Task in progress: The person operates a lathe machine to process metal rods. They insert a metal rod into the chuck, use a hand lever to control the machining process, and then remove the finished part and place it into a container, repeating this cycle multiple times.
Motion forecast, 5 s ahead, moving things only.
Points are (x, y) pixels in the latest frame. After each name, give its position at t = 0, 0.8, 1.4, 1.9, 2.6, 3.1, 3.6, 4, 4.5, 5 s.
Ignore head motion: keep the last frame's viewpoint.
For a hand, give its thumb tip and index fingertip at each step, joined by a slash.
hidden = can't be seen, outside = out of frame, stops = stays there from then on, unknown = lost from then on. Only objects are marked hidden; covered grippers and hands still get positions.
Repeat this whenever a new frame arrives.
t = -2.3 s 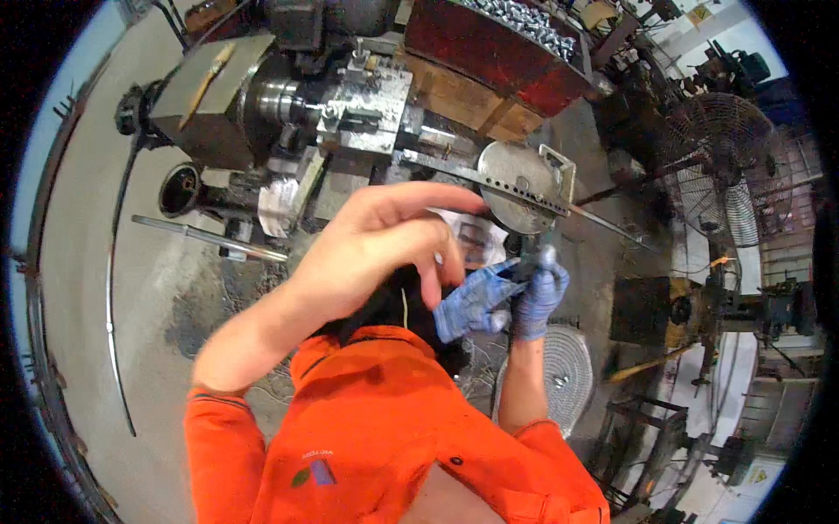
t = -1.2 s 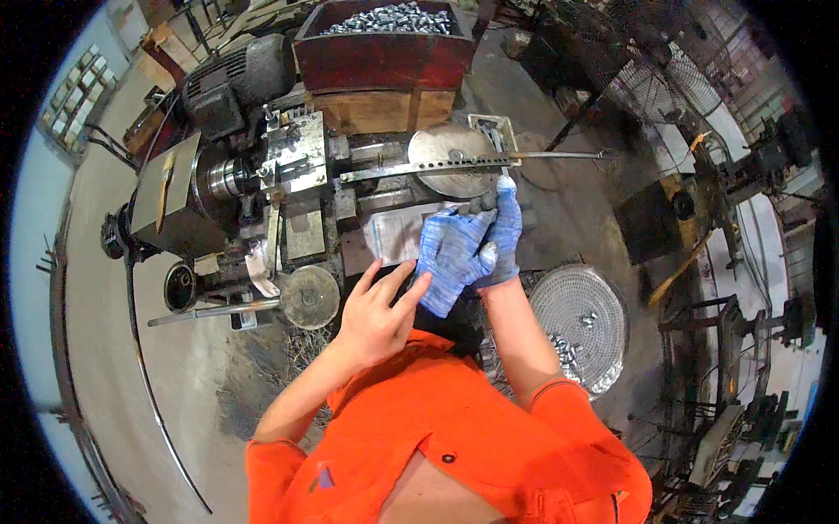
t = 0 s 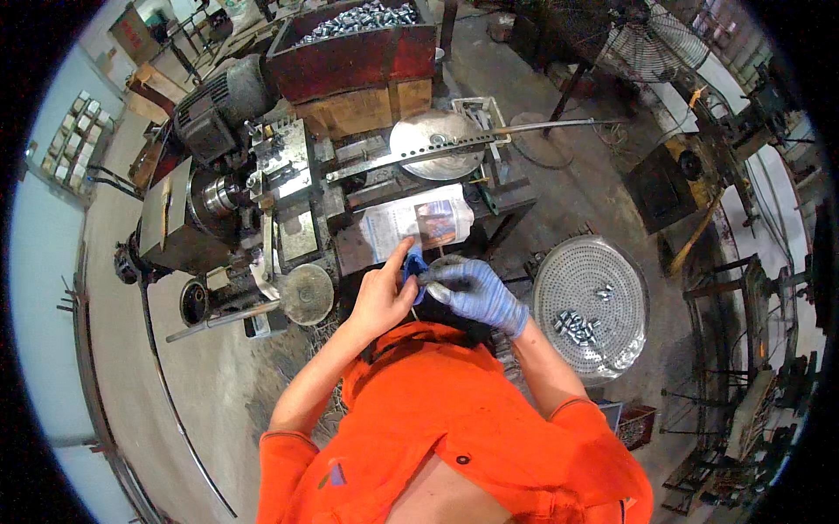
left hand: (412, 282)/(408, 239) (401, 252)/(399, 210) (440, 268)/(442, 250) (420, 282)/(425, 267) (433, 273)/(445, 264) (435, 226)/(441, 223) (429, 207)/(444, 197) (433, 197)/(432, 189) (442, 235)/(438, 221) (281, 175)/(301, 163)
right hand: (431, 293)/(427, 283) (454, 249)/(430, 254) (479, 234)/(439, 250) (471, 245)/(434, 253) (398, 296)/(405, 292) (405, 283)/(411, 286) (400, 268)/(410, 274) (392, 279)/(402, 278) (346, 237)/(367, 236) (333, 132)/(335, 143)

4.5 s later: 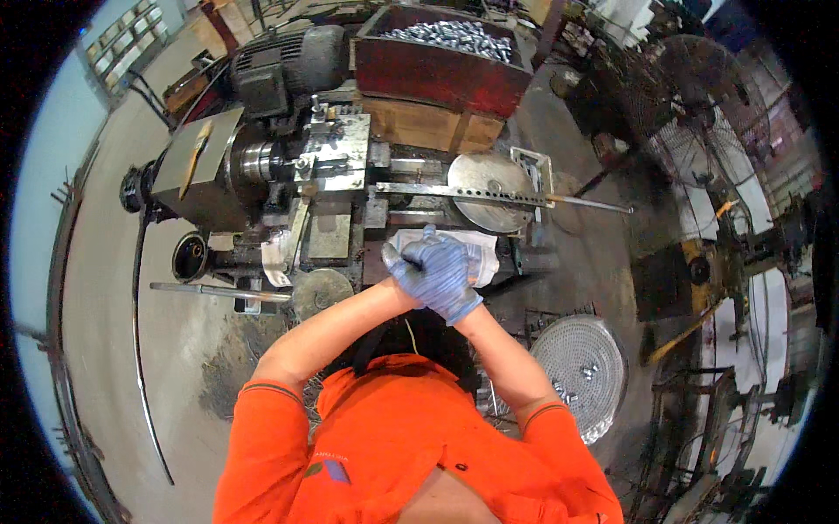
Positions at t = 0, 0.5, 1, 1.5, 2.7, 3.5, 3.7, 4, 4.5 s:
wooden-handled brush: (195, 157) (195, 157) (195, 157) (195, 157) (195, 157) (195, 157) (197, 152) (175, 150) hidden
long curved chuck lever: (136, 341) (136, 341) (136, 341) (164, 318) (145, 349) stops
left hand: (470, 283)/(470, 267) (342, 173)/(366, 168) (132, 264)/(139, 254) (175, 355)/(176, 372) (201, 195)/(186, 179) (191, 190)/(178, 176) (197, 186)/(191, 173) (171, 161)/(168, 161) (232, 159)/(232, 155)
right hand: (387, 261)/(407, 266) (430, 160)/(421, 169) (301, 166)/(314, 156) (273, 190)/(297, 169) (369, 203)/(369, 187) (425, 271)/(427, 266) (423, 278)/(422, 272) (429, 280)/(429, 276) (438, 288)/(438, 283)

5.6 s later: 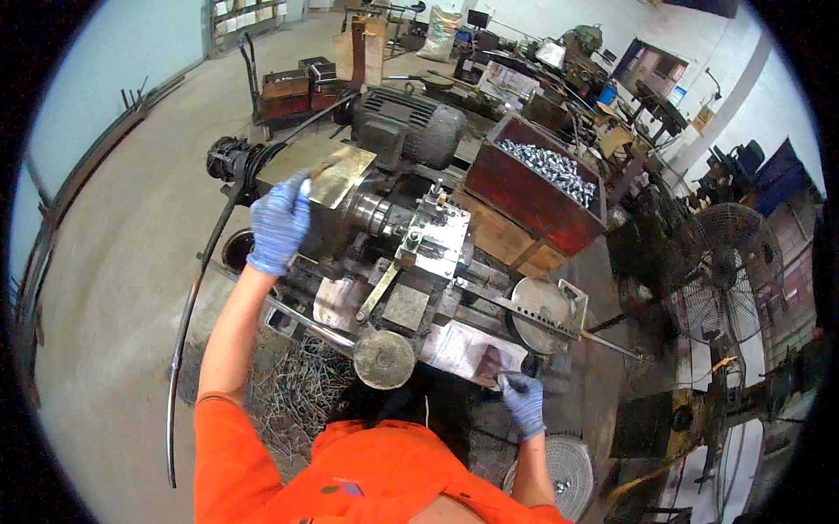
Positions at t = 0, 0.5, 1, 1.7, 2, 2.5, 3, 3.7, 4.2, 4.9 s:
wooden-handled brush: (321, 166) (300, 169) stops
long curved chuck lever: (187, 317) (187, 317) (187, 317) (187, 317) (187, 317) (182, 309) (186, 301) (149, 276) (160, 300) (160, 300)
steel cross-slide lever with round hub: (291, 314) (291, 314) (291, 314) (291, 314) (291, 314) (291, 314) (291, 314) (291, 314) (291, 314) (270, 300)
steel carriage feed lever: (612, 346) (612, 346) (612, 346) (612, 346) (612, 346) (612, 346) (612, 346) (612, 346) (612, 346) (600, 333)
short metal rod piece: hidden hidden (562, 473) (573, 450) (525, 324) (376, 208) (380, 218) stops
left hand: (307, 185)/(306, 175) (256, 235)/(255, 221) (291, 275)/(287, 275) (296, 280)/(286, 280) (270, 259)/(268, 254) (167, 339)/(171, 343) (172, 339)/(175, 346) (128, 313)/(125, 308) (262, 320)/(256, 318) (219, 270)/(215, 267)
right hand: (500, 380)/(501, 378) (558, 407)/(558, 409) (554, 470)/(560, 475) (584, 448)/(575, 443) (526, 338)/(522, 337) (361, 225)/(388, 219) (360, 184)/(382, 201) (355, 191)/(373, 205) (511, 246)/(517, 261) (596, 342)/(610, 331)

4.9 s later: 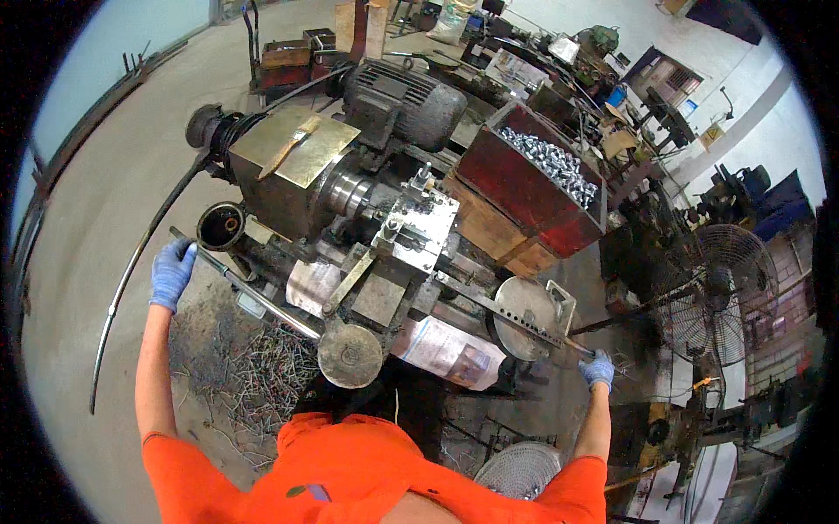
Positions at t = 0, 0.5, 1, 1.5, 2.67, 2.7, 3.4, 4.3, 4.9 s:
steel cross-slide lever with round hub: (243, 287) (238, 286) (238, 288) (237, 285) (234, 280) (229, 281) stops
steel carriage feed lever: (587, 352) (560, 404) (553, 422) (551, 420) (545, 424) (544, 422) (541, 424) stops
lathe carriage with tool block: (417, 227) (405, 222) stops
left hand: (195, 248)/(192, 244) (237, 238)/(229, 238) (234, 233)/(227, 231) (232, 232)/(226, 228) (224, 228)/(221, 225) (222, 229)/(219, 225) stops
right hand: (581, 361)/(598, 351) (570, 442)/(577, 450) (563, 480)/(567, 489) (559, 484)/(563, 490) (550, 489)/(556, 494) (549, 489)/(556, 493) (544, 492)/(550, 496) stops

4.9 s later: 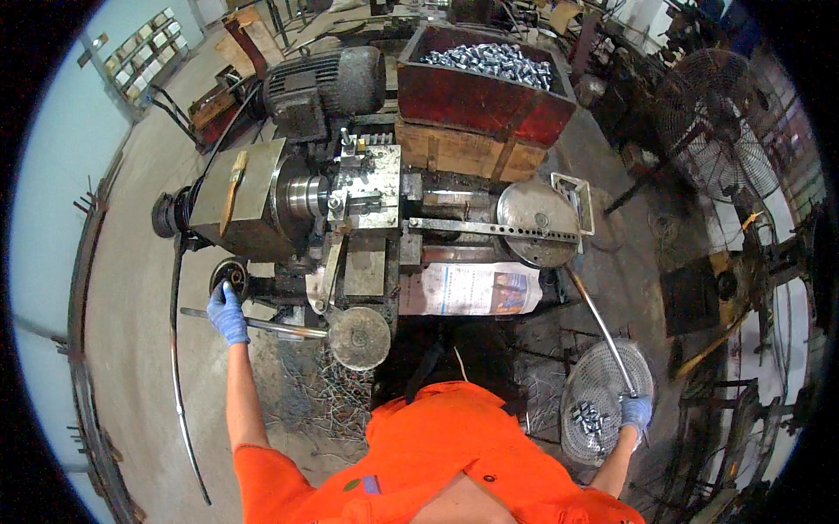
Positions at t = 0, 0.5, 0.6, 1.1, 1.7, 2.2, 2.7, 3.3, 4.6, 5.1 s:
long curved chuck lever: (174, 367) (174, 367) (174, 367) (174, 367) (174, 367) (174, 367) (174, 367) (174, 367) (193, 321) (192, 314)
steel carriage feed lever: (604, 330) (615, 299) (629, 278) (629, 218) stops
left hand: (226, 283)/(225, 280) (232, 286)/(231, 284) (233, 289)/(232, 287) (258, 284)/(257, 287) (414, 416)/(433, 387) (302, 408)/(307, 389) (286, 326)/(280, 323) (292, 328)/(286, 327) (207, 331)/(206, 335) (206, 334)/(203, 340)
right hand: (628, 394)/(639, 398) (629, 311)/(643, 303) (638, 274)/(651, 276) (614, 244)/(635, 229) (594, 295)/(605, 299) (585, 304)/(596, 303) (572, 307)/(582, 306) (559, 293)/(570, 290) (310, 212)/(330, 193) (450, 88)/(472, 69)

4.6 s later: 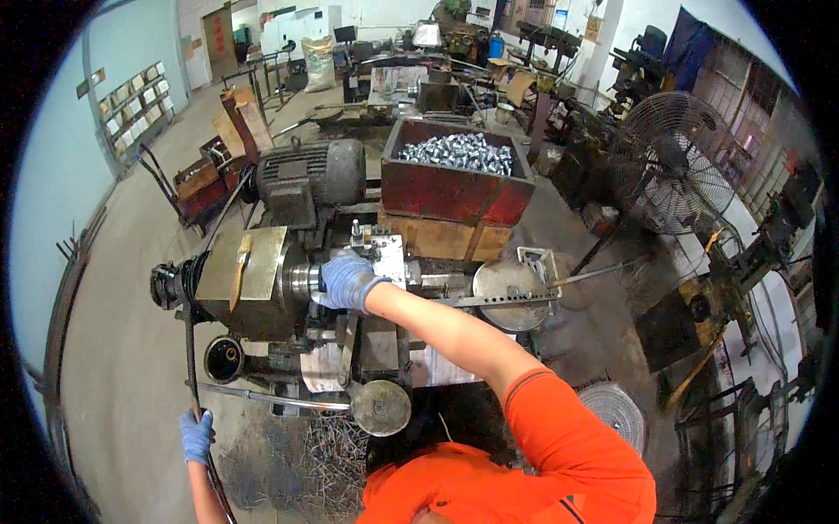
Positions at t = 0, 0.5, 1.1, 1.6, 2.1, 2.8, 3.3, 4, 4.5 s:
long curved chuck lever: (194, 400) (193, 393) (194, 370) (181, 369) (192, 405) (197, 426) (200, 435) (196, 431) (196, 439)
short metal rod piece: hidden hidden hidden hidden (562, 442) (403, 297) (321, 276) (314, 275) (325, 286)
left hand: (207, 411)/(205, 415) (205, 414)/(202, 420) (200, 412)/(195, 407) (185, 404)/(187, 410) (194, 405)/(196, 415) (206, 442)/(192, 438) (218, 467)/(215, 464) (213, 467)/(209, 463) (216, 479)/(205, 475)
right hand: (319, 299)/(335, 281) (441, 188)/(456, 168) (602, 357)/(608, 362) (561, 442)/(572, 448) (556, 442)/(571, 444) (412, 320)/(409, 307) (315, 300)/(337, 278) (305, 304)/(324, 278) (285, 268)/(313, 266)

